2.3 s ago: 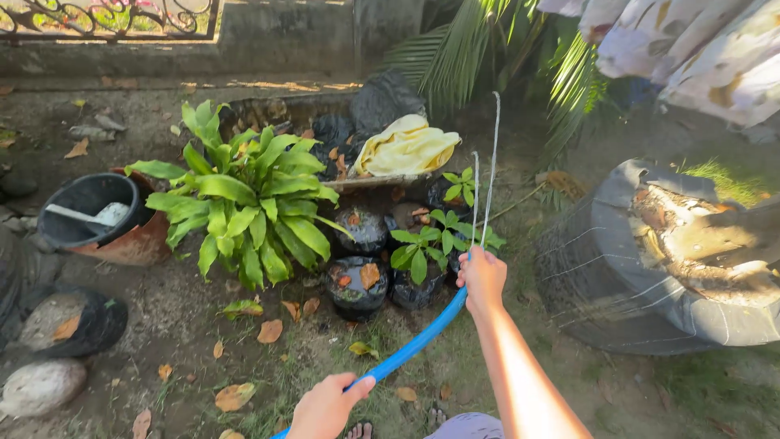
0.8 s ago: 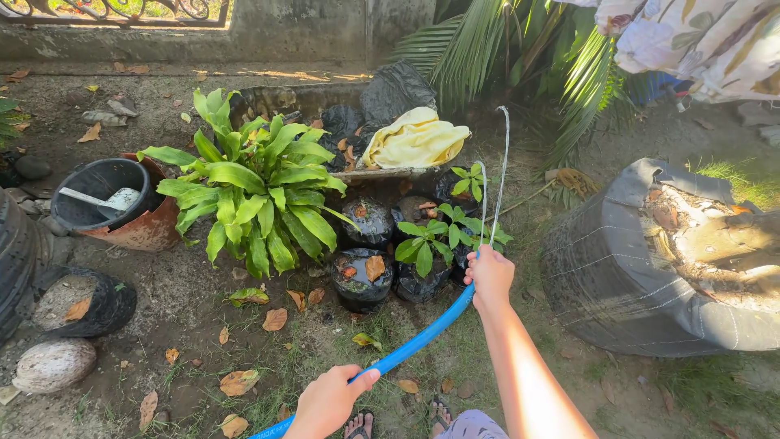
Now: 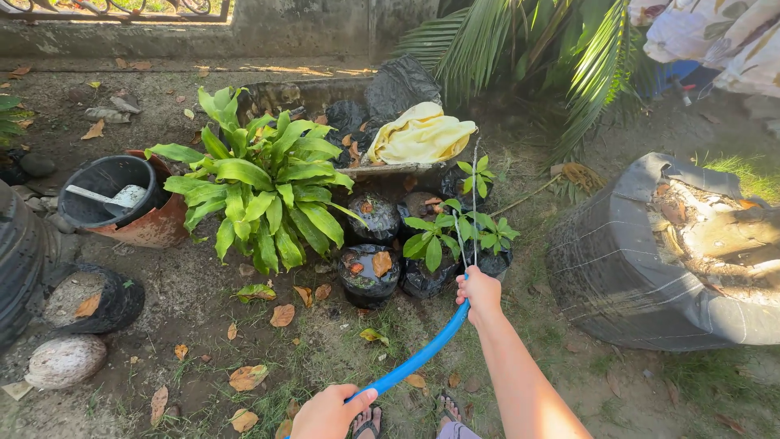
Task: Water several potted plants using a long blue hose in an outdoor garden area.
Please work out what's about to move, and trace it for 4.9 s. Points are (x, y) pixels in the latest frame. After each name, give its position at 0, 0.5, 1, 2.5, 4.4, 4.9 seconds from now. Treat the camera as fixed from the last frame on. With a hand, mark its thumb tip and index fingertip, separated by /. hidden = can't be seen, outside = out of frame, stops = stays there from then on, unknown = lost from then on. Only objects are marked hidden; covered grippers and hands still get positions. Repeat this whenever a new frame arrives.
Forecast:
long blue garden hose: (423, 357) (411, 375) (425, 398) outside outside outside
left hand: (372, 390)/(358, 411) (358, 408)/(342, 425) (364, 429)/(352, 433) outside unknown
right hand: (468, 268)/(462, 277) (467, 284)/(462, 292) (482, 315)/(476, 322) (348, 367)/(349, 382) outside outside

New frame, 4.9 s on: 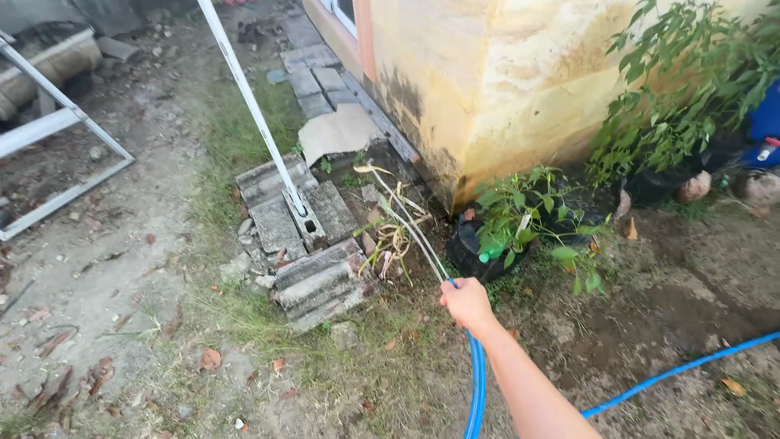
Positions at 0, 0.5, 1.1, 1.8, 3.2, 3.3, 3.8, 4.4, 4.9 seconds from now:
long blue garden hose: (478, 384) (494, 408) (501, 428) (487, 430) (477, 433) (476, 430) (472, 428) (452, 410) (441, 384)
right hand: (445, 285)/(444, 301) (454, 309)/(456, 327) (457, 348)/(462, 366) (459, 339)/(461, 354) (445, 339)/(447, 346) (442, 338)/(445, 345) (440, 333)/(443, 343) (418, 322)/(420, 330) (407, 313)/(411, 326)

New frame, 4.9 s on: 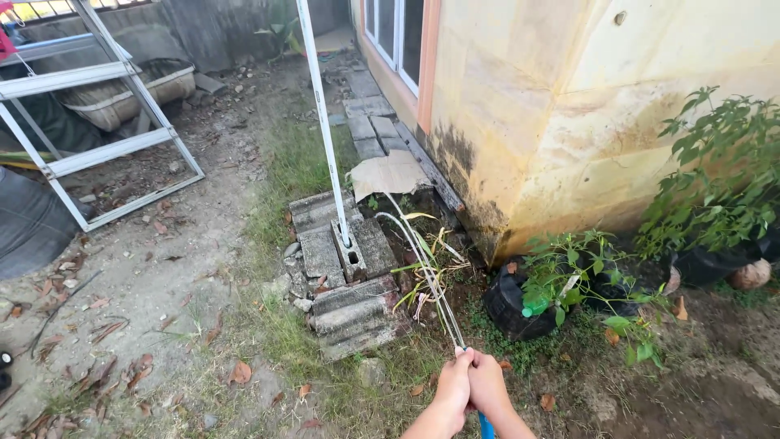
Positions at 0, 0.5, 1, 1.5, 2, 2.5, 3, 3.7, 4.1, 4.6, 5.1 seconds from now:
long blue garden hose: (486, 427) (505, 438) outside outside outside outside outside (481, 425) (424, 380) (365, 304) (413, 327)
left hand: (466, 351)/(474, 363) (481, 357)/(492, 373) (507, 373)/(519, 388) (509, 376)/(518, 391) (511, 377)/(521, 392) (496, 364)/(524, 387) (487, 390)/(512, 418) (441, 333)/(465, 355) (393, 319)/(406, 323) (371, 308)/(387, 315) (342, 271)/(355, 279)
right hand: (457, 349)/(459, 363) (473, 358)/(478, 376) (503, 379)/(502, 390) (500, 377)/(503, 394) (503, 376)/(504, 393) (509, 373)/(508, 392) (493, 351)/(485, 365) outside (438, 416)/(444, 414) (387, 330)/(386, 324) (480, 356)/(479, 346)

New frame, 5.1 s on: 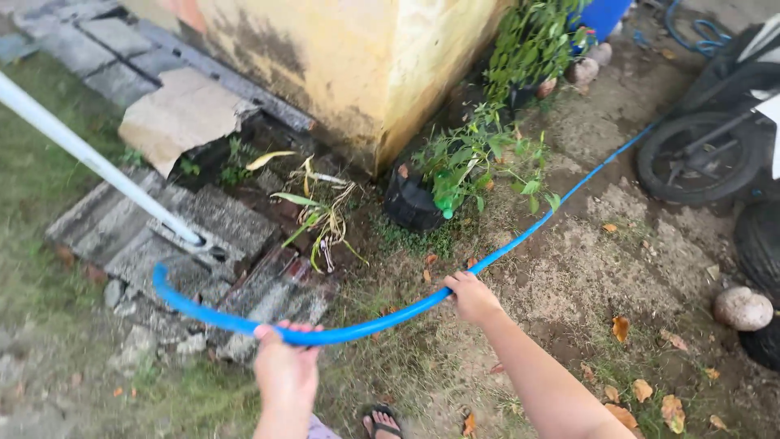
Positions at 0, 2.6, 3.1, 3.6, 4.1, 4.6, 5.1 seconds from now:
long blue garden hose: (384, 323) (223, 312) (263, 305) (90, 334) (76, 327) (61, 342) (28, 378)
right hand: (451, 298)/(445, 289) (248, 311)/(259, 300) (93, 374)/(116, 371) (124, 336)/(134, 329) (184, 308)/(187, 305) (184, 318)/(178, 306) (34, 393)/(39, 375)

